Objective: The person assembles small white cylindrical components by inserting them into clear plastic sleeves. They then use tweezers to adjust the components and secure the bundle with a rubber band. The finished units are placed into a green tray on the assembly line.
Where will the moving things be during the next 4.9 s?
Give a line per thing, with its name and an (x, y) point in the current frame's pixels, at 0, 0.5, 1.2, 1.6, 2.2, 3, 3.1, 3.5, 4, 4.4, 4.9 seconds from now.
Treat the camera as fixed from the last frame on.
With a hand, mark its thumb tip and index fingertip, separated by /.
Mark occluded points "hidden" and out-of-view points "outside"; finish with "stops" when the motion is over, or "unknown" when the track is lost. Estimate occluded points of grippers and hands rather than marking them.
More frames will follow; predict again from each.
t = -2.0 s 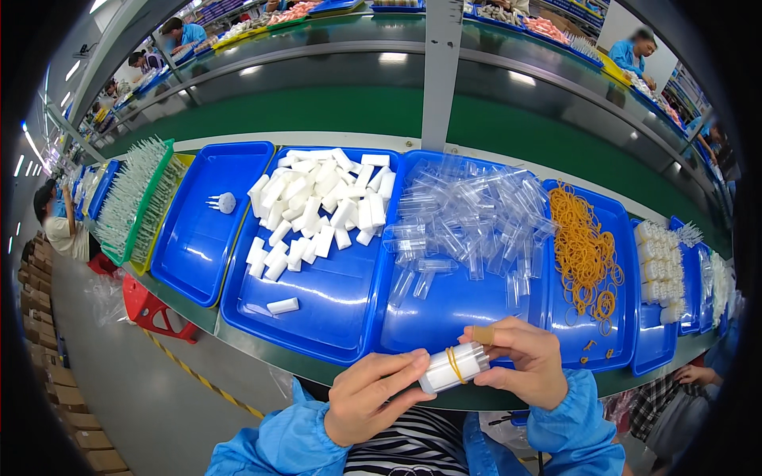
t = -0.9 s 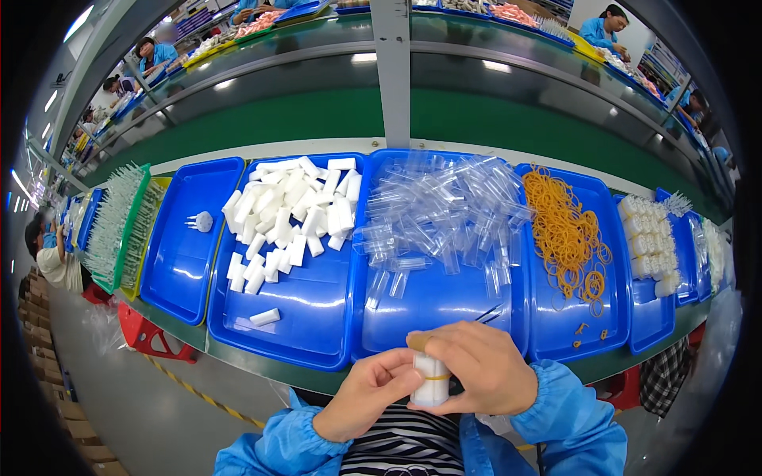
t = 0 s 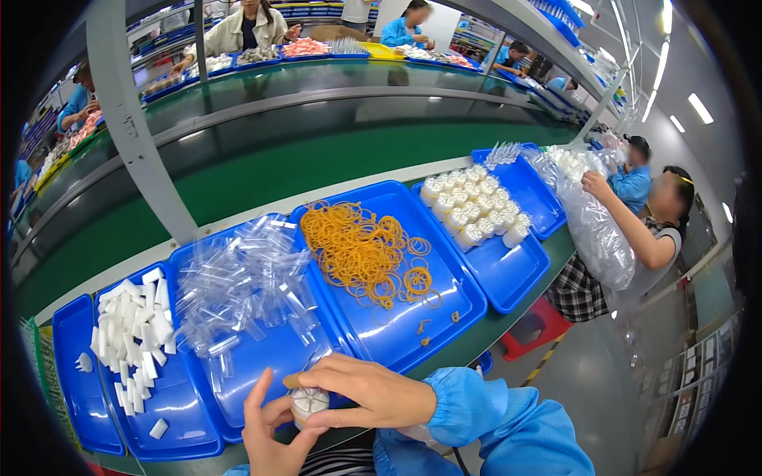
rubber-banded bundle of sleeved white pieces: (310, 405) (543, 252) (515, 240) hidden hidden hidden hidden hidden hidden hidden hidden
white pronged plastic holder: (83, 362) (83, 362) (83, 362) (83, 362) (83, 362) (84, 373) (86, 384) (131, 427) (208, 449) (208, 448) (183, 455)
white wedge piece: hidden hidden hidden hidden hidden hidden hidden hidden (186, 401) (197, 432) (184, 447)
left hand: (321, 425)/(276, 375) (271, 428)/(251, 392) (225, 435)/(207, 413) (169, 424)/(126, 402) (160, 422)/(116, 402) (85, 372)/(78, 363) (87, 386)/(79, 377) (147, 440)/(131, 433) (222, 470)/(211, 462) (221, 463)/(208, 459) (201, 465)/(183, 464)
right hand: (319, 431)/(295, 378) (542, 251)/(554, 243) (513, 240)/(518, 226) (300, 298)/(272, 268) (114, 363)/(106, 337) (179, 439)/(169, 436) (182, 443)/(170, 440) (182, 438)/(168, 436) (184, 400)/(177, 381) (197, 423)/(186, 405) (185, 427)/(169, 413)

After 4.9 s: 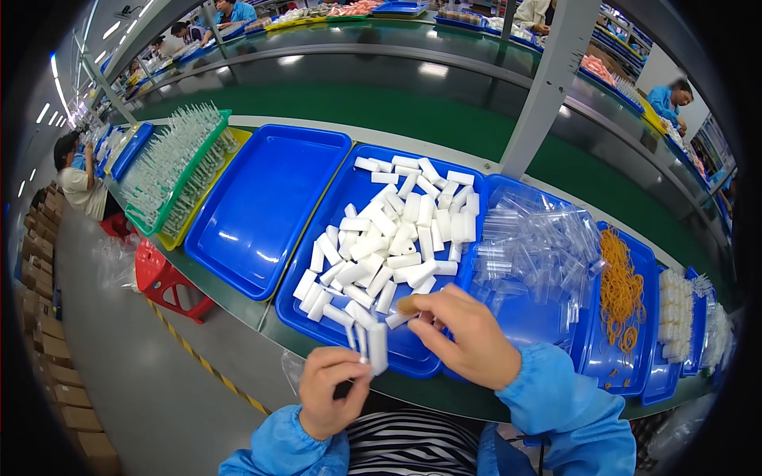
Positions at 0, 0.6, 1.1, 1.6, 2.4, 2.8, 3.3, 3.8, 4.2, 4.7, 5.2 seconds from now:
white pronged plastic holder: (366, 355) (384, 356) (402, 359) (394, 354) (373, 346) (391, 346) (414, 355) (395, 366) (373, 347) (405, 358) (398, 367)
white wedge piece: (377, 347) (396, 353) (417, 358) hidden hidden hidden hidden hidden hidden hidden hidden
white wedge piece: hidden (427, 293) (419, 327) (407, 344) hidden hidden hidden hidden hidden hidden hidden
white wedge piece: hidden hidden hidden hidden hidden (442, 295) (447, 295) (402, 365) hidden hidden hidden
white wedge piece: hidden hidden hidden hidden hidden hidden hidden hidden hidden (421, 303) (408, 366)
left hand: (371, 372)/(366, 366) (371, 386)/(389, 374) (388, 390)/(408, 384) (385, 378)/(397, 368) (375, 372)/(374, 360) (391, 373)/(399, 361) (396, 390)/(421, 380) (392, 383)/(382, 377) (377, 377)/(381, 367) (395, 397)/(419, 380) (399, 389)/(389, 379)
right hand: (415, 335)/(407, 311) (425, 300)/(425, 282) (430, 322)/(430, 306) (429, 333)/(415, 318) (414, 338)/(411, 328) (398, 351)/(395, 320) (445, 305)/(443, 284) (408, 376)/(402, 340) (432, 296)/(419, 283) (419, 308)/(413, 280) (411, 371)/(410, 328)

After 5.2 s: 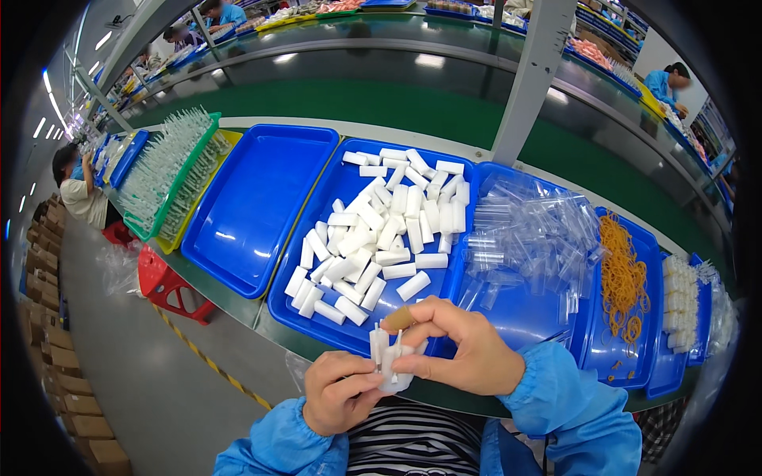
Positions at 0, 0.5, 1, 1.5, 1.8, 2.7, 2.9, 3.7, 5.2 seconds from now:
white pronged plastic holder: (391, 362) (364, 344) (393, 354) (411, 361) (400, 349) (371, 348) (373, 351) (405, 356) (476, 356)
white wedge piece: hidden hidden (416, 298) (436, 327) (411, 317) (392, 330) stops
left hand: (393, 384)/(379, 374) (364, 374)/(361, 363) (378, 389)/(396, 380) (390, 403)/(414, 388) (386, 387)/(406, 372) (363, 381)/(378, 371) (362, 385)/(383, 373) (386, 383)/(394, 370) (467, 375)/(470, 350)
right hand: (400, 366)/(399, 322) (418, 326)/(412, 319) (404, 301)/(402, 283) (428, 299)/(417, 299) (417, 304)/(399, 300) (413, 293)/(403, 278) (408, 296)/(400, 273) (411, 370)/(413, 341) (513, 349)/(532, 322)

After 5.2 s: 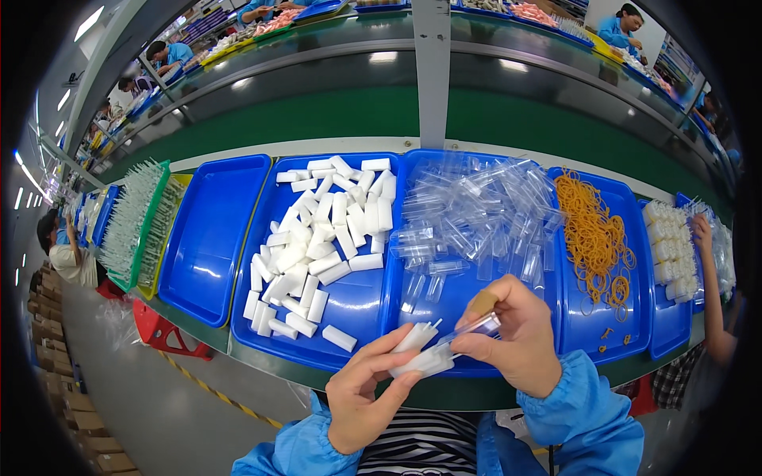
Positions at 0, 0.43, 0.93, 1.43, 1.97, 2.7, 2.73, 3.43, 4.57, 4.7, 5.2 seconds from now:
white pronged plastic holder: (423, 353) (417, 353) (425, 349) (420, 341) (426, 349) (413, 353) (414, 353) (405, 352) (411, 351) (411, 348) (415, 339)
clear plastic sleeve: (473, 330) (453, 347) (458, 348) (452, 335) (445, 353) hidden hidden hidden hidden hidden hidden
left hand: (417, 374)/(414, 349) (412, 374)/(412, 350) (417, 364)/(421, 352) (417, 358)/(417, 337) (413, 384)/(399, 362) (408, 382)/(406, 344) (409, 381)/(407, 344) (406, 378)/(402, 349) (411, 371)/(408, 351) (412, 366)/(409, 346) (413, 365)/(411, 337)
right hand: (451, 345)/(472, 312) (429, 357)/(455, 331) (433, 362)/(464, 331) (433, 341)/(456, 317) (420, 374)/(448, 330) (490, 303)/(477, 282) (493, 297)/(480, 278) (483, 299)/(481, 266) (428, 359)/(443, 328) (430, 357)/(444, 327) (449, 337)/(455, 311)

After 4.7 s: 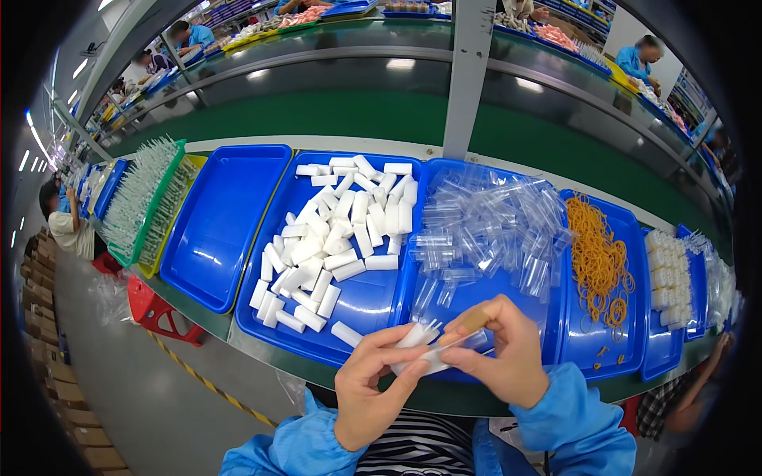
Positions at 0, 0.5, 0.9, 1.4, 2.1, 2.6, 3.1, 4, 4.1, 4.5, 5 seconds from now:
white pronged plastic holder: (421, 350) (426, 341) (433, 354) (427, 357) (425, 350) (432, 351) (434, 351) (434, 331) (440, 337) (457, 348) (458, 355)
clear plastic sleeve: (462, 345) (450, 339) (440, 359) hidden hidden hidden hidden hidden hidden hidden hidden
clear plastic sleeve: hidden hidden hidden hidden hidden (470, 336) (468, 342) (448, 329) hidden hidden hidden
left hand: (420, 367)/(420, 348) (421, 367)/(422, 339) (418, 388)/(405, 362) (415, 383)/(421, 354) (414, 372)/(416, 346) (426, 372)/(429, 346) (427, 369)/(429, 346) (428, 359)/(429, 322) (437, 365)/(433, 324) (429, 365)/(427, 327) (442, 379)/(436, 340)
right hand: (442, 359)/(457, 331) (460, 342)/(468, 317) (447, 372)/(460, 338) (478, 354)/(479, 324) (498, 326)/(482, 310) (457, 341)/(469, 315) (444, 355)/(469, 333) (439, 359)/(465, 292) (434, 366)/(460, 293) (446, 371)/(466, 315) (449, 387)/(469, 331)

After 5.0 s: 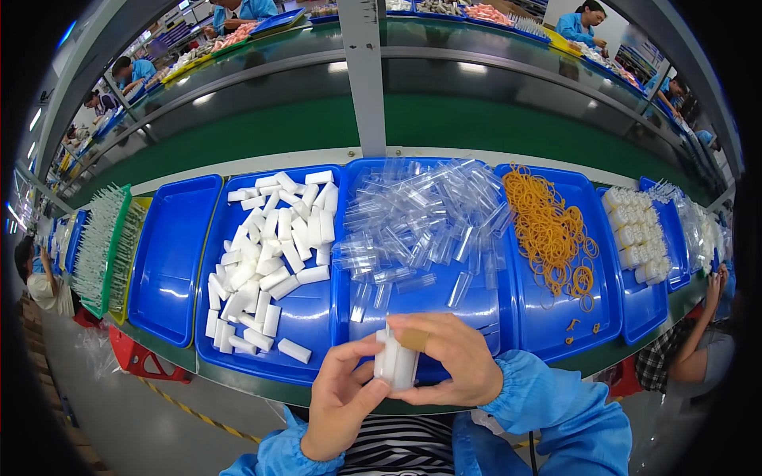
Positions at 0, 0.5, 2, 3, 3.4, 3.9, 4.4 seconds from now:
white pronged plastic holder: (396, 358) (386, 356) (377, 358) (386, 342) (408, 359) (400, 359) (399, 362)
clear plastic sleeve: hidden hidden hidden hidden hidden (485, 252) (459, 305)
left hand: (386, 383)/(373, 345) (381, 378)/(375, 347) (377, 372)/(374, 357) (401, 379)/(380, 329) (393, 376)/(390, 337) (399, 384)/(394, 344) (399, 387)/(397, 358)
right hand: (396, 390)/(398, 334) (429, 364)/(418, 314) (407, 374)/(411, 351) (385, 357)/(382, 294) (400, 385)/(396, 325) (476, 272)/(482, 239) (442, 327)/(454, 292)

